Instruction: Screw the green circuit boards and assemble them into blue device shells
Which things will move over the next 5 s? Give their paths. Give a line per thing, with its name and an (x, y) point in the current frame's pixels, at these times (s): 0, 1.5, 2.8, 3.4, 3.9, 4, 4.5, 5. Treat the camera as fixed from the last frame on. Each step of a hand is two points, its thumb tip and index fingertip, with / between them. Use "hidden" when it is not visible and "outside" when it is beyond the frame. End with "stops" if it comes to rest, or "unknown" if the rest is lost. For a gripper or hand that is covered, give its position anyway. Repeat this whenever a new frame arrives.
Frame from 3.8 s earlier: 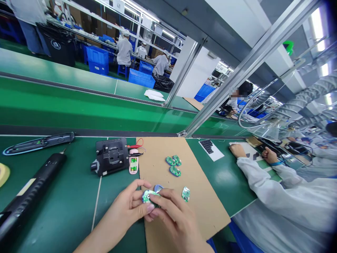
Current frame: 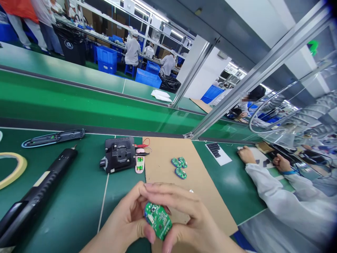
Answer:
green circuit board: (158, 220) (154, 201) (155, 197) hidden hidden hidden hidden hidden
blue device shell: (150, 219) (154, 207) (161, 197) (146, 195) (124, 152) stops
left hand: (160, 236)/(158, 203) (148, 205)/(159, 198) (152, 189)/(156, 187) (142, 182)/(150, 183) (110, 144)/(111, 138) (110, 144)/(111, 138) (113, 145)/(109, 137) (118, 152)/(109, 138)
right hand: outside/(150, 197) (156, 214)/(157, 197) (156, 208)/(153, 188) (143, 191)/(140, 188) (122, 159)/(121, 142) (121, 164)/(119, 145) (123, 160)/(119, 149) (123, 159)/(117, 141)

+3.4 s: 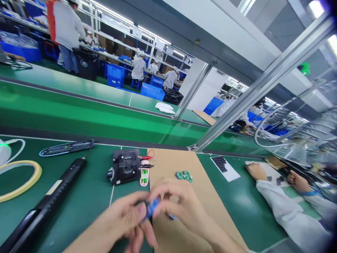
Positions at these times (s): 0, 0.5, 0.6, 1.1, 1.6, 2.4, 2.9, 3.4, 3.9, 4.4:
blue device shell: (152, 208) (130, 163) stops
left hand: (148, 194)/(155, 196) (118, 155)/(118, 149) (118, 155)/(118, 149) (120, 156)/(117, 148) (125, 162)/(116, 149) stops
right hand: (149, 204)/(147, 200) (128, 170)/(128, 153) (126, 175)/(126, 156) (129, 171)/(126, 159) (129, 170)/(125, 153) (134, 163)/(139, 141) (133, 161)/(141, 138) (133, 161)/(141, 139) stops

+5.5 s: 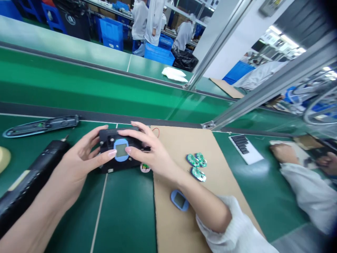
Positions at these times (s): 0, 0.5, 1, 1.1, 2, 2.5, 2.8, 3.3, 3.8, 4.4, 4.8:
blue device shell: (180, 200) (180, 200) (180, 200) (182, 203) (176, 181) (168, 177) (165, 193) (164, 193) (159, 186) (161, 211) (168, 216)
dark LCD glass panel: hidden hidden hidden hidden (176, 201) (181, 199) (187, 196) (185, 200) (187, 187) (185, 191) (201, 202)
white backlight plate: hidden hidden hidden hidden (179, 197) (176, 204) (182, 207) stops
pink connector strip: hidden hidden hidden hidden (170, 201) (175, 198) (180, 194) hidden hidden hidden (191, 174)

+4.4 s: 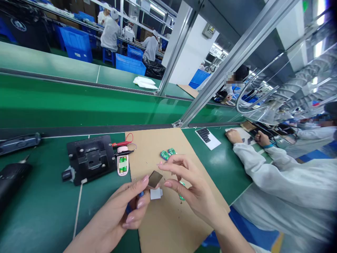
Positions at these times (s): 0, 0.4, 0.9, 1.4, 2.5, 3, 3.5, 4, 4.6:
blue device shell: (135, 201) (140, 203) (137, 195) (134, 204) (139, 190) (135, 183) (141, 187) (143, 182) (147, 186)
dark LCD glass panel: (155, 179) (162, 181) (146, 192) (135, 203) hidden (135, 184) (141, 187) (144, 181) (146, 188)
white backlight plate: (156, 194) (156, 194) (156, 194) (156, 194) (156, 192) (164, 179) (167, 181) (160, 179) (149, 178)
left hand: (149, 176)/(142, 204) (146, 173)/(155, 191) (143, 173)/(155, 175) (141, 168)/(162, 186) (140, 172)/(149, 168) (134, 172)/(144, 166) (140, 172)/(151, 169) (140, 172)/(147, 165) (145, 174)/(154, 168)
right hand: (168, 179)/(158, 168) (170, 187)/(162, 175) (153, 196)/(146, 184) (140, 210)/(132, 194) (159, 196)/(159, 192) (166, 184)/(164, 182) (169, 184)/(167, 178) (162, 184)/(161, 180) (146, 175)/(146, 164)

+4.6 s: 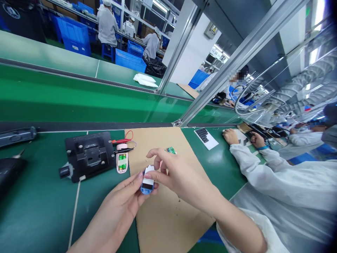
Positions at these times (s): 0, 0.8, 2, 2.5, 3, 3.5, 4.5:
blue device shell: (147, 183) (139, 180) (149, 185) stops
white backlight plate: (149, 176) (138, 175) (149, 179) stops
left hand: (146, 172)/(155, 166) (136, 175)/(142, 165) (146, 173)/(153, 171) (146, 174)/(154, 173) (148, 175)/(155, 175) (147, 176)/(151, 171) (149, 177)/(150, 172)
right hand: (147, 173)/(147, 162) (162, 164)/(162, 163) (163, 183)/(165, 188) (168, 185)/(169, 188) (167, 186)/(163, 190) (165, 197)/(153, 190) (178, 194)/(182, 183)

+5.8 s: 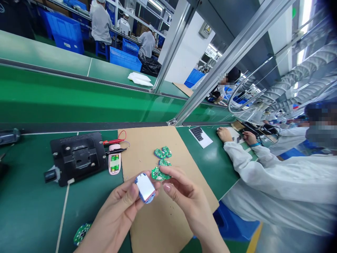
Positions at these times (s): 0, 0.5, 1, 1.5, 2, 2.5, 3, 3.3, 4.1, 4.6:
blue device shell: (146, 190) (148, 190) (145, 190) (146, 195) (146, 195) (136, 182) (143, 178) (144, 181) (137, 183) (145, 183)
green circuit board: (160, 174) (156, 180) (147, 186) (149, 190) (149, 193) (138, 179) (145, 183) (145, 185) (145, 187) (145, 188)
left hand: (138, 178)/(151, 175) (141, 181)/(149, 173) (142, 181)/(147, 171) (144, 184)/(149, 174) (150, 194)/(152, 182) (129, 177)/(135, 167) (144, 181)/(142, 171) (146, 182)/(141, 174) (132, 184)/(138, 182) (141, 177)/(140, 175)
right hand: (166, 182)/(161, 173) (169, 187)/(164, 182) (164, 204)/(151, 198) (173, 209)/(153, 204) (162, 211)/(149, 210) (139, 193)/(149, 168) (154, 187)/(150, 178) (149, 194)/(151, 176) (147, 184)/(140, 185) (143, 198)/(142, 180)

